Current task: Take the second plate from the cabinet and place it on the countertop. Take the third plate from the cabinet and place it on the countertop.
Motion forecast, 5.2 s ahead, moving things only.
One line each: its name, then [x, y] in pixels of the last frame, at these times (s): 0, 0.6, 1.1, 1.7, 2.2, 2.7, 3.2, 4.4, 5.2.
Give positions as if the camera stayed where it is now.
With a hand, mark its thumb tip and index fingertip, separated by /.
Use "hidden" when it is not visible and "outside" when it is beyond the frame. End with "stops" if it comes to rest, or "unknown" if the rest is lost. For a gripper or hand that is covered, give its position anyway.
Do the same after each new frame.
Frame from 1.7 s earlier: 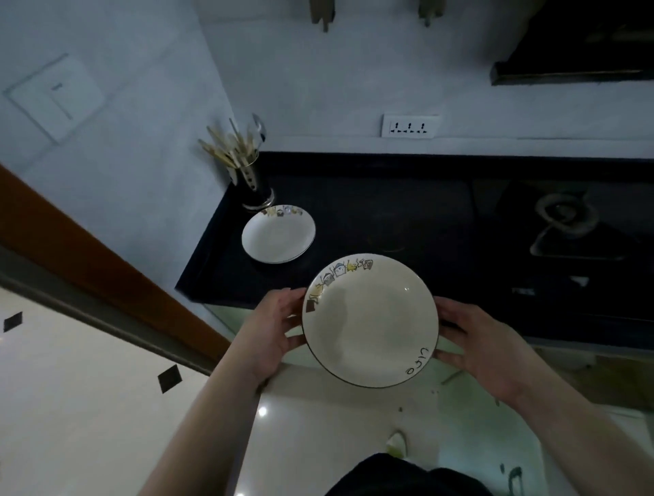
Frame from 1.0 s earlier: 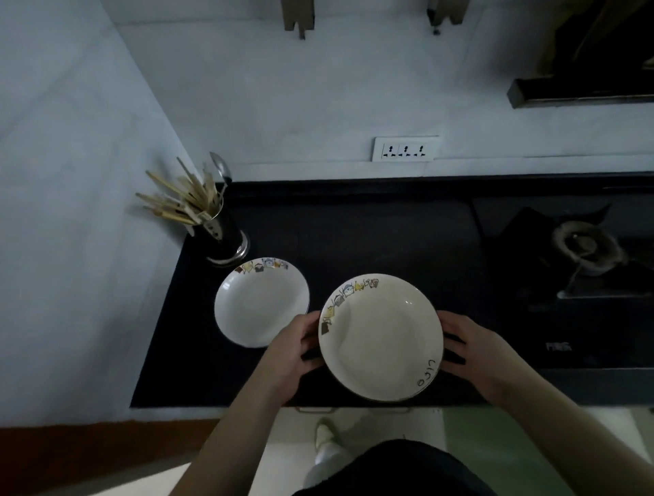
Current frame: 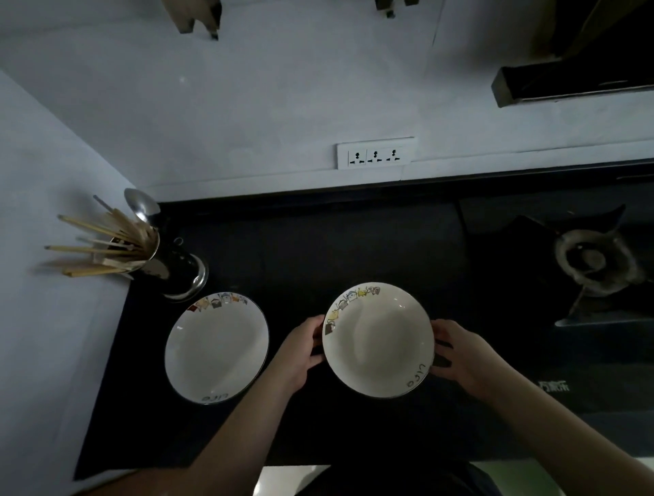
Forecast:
left hand: [323, 318]/[326, 317] [331, 317]/[333, 315] [328, 326]/[326, 323] [332, 353]/[318, 317] [283, 431]/[280, 359] outside/[407, 455] unknown
right hand: [430, 328]/[428, 322] [443, 324]/[436, 325] [444, 325]/[438, 327] [430, 344]/[429, 313] [371, 437]/[386, 370] outside unknown

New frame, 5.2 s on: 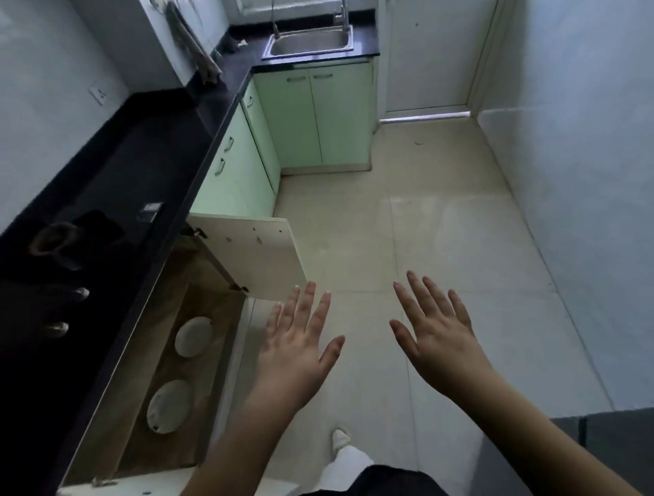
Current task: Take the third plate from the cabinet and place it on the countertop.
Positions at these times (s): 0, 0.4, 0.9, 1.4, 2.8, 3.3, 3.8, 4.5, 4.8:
left hand: [342, 330]/[326, 285] [270, 269]/[244, 235] [200, 253]/[173, 238] [178, 259]/[148, 269] [132, 357]/[108, 378] [174, 391]/[154, 408] [193, 405]/[182, 411] [192, 417]/[175, 422] [190, 416]/[177, 424]
right hand: [395, 320]/[398, 279] [311, 252]/[309, 222] [233, 228]/[226, 213] [198, 230]/[179, 225] [138, 324]/[125, 326] [176, 373]/[168, 373] [196, 382]/[187, 383] [199, 389]/[186, 391] [186, 387]/[175, 385]

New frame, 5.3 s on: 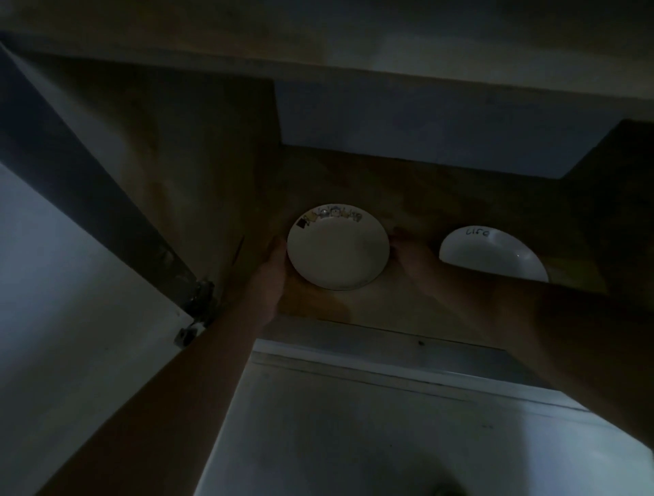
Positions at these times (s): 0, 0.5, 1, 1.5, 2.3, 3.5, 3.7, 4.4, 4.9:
white plate with cartoon rim: [338, 246] [342, 265] [343, 270] [346, 280] [357, 345] hidden hidden hidden hidden
left hand: [288, 237]/[296, 248] [272, 241]/[291, 251] [271, 246]/[298, 264] [276, 248]/[303, 266] [239, 327]/[275, 334] unknown
right hand: [387, 241]/[379, 240] [410, 221]/[390, 245] [404, 226]/[379, 250] [406, 235]/[382, 256] [434, 284]/[410, 305] unknown

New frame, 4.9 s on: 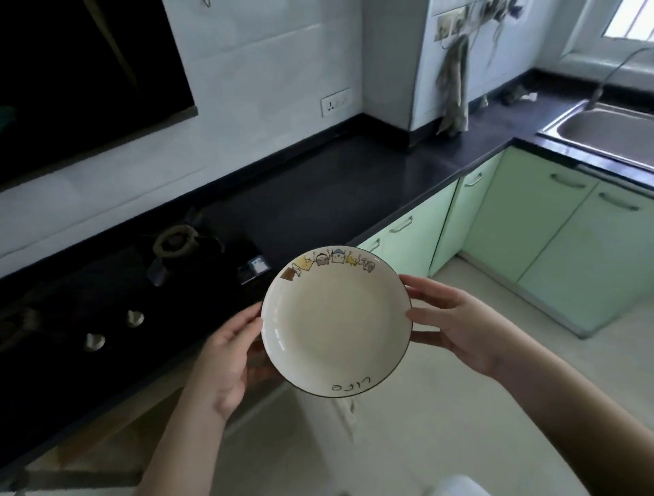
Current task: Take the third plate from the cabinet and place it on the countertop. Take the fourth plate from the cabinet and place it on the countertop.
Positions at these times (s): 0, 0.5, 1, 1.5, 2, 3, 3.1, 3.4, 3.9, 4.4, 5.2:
white plate with cartoon rim: [336, 321] [415, 248] [410, 215] [335, 199] [311, 209] [295, 207] stops
left hand: [264, 317]/[273, 301] [352, 244]/[360, 230] [357, 218]/[362, 207] [283, 205]/[293, 198] [259, 214]/[272, 215] [263, 205]/[261, 219] [263, 205]/[261, 218] [264, 204]/[261, 217] [263, 211]/[263, 219] [259, 207]/[255, 208] [327, 225]/[309, 222]
right hand: [404, 314]/[392, 280] [475, 246]/[468, 217] [456, 203]/[445, 183] [377, 166]/[361, 171] [347, 174]/[334, 186] [317, 184]/[311, 187] [318, 185]/[311, 189] [318, 184]/[312, 186] [318, 183]/[313, 186] [321, 181]/[316, 186] [350, 207]/[344, 200]

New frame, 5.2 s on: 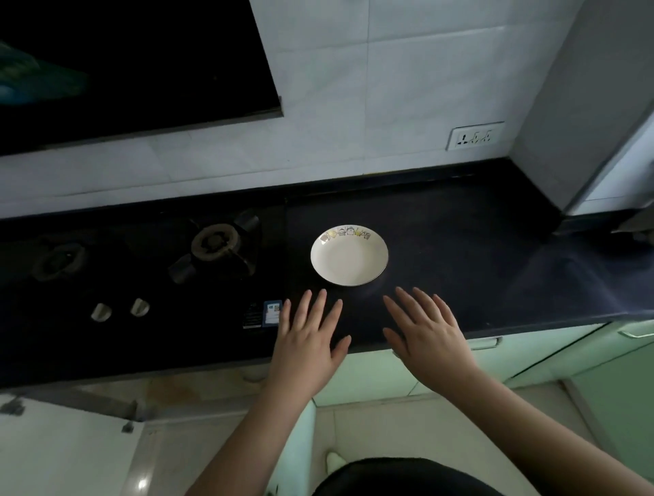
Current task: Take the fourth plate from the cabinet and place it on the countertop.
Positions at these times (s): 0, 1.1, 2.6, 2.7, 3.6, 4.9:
left hand: [344, 339]/[331, 312] outside outside outside outside [150, 416]/[161, 387]
right hand: [387, 330]/[391, 306] outside outside outside outside [161, 413]/[184, 394]

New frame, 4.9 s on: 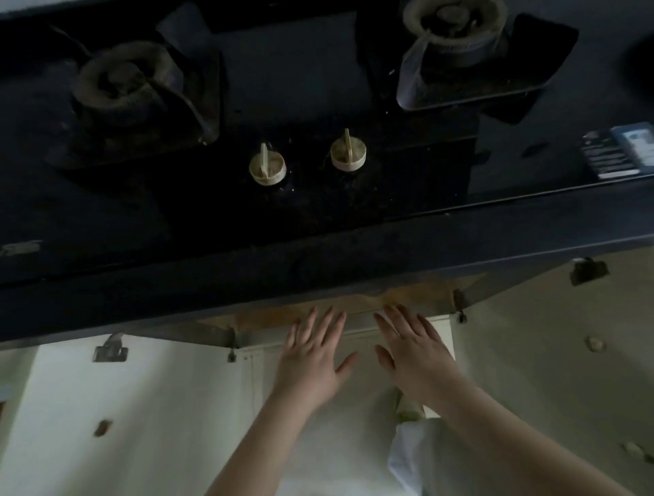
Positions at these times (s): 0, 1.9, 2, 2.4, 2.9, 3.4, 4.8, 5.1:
white plate with cartoon rim: [371, 268] [371, 268] [371, 268] [370, 271] [370, 275] [364, 277] [348, 384] [340, 471]

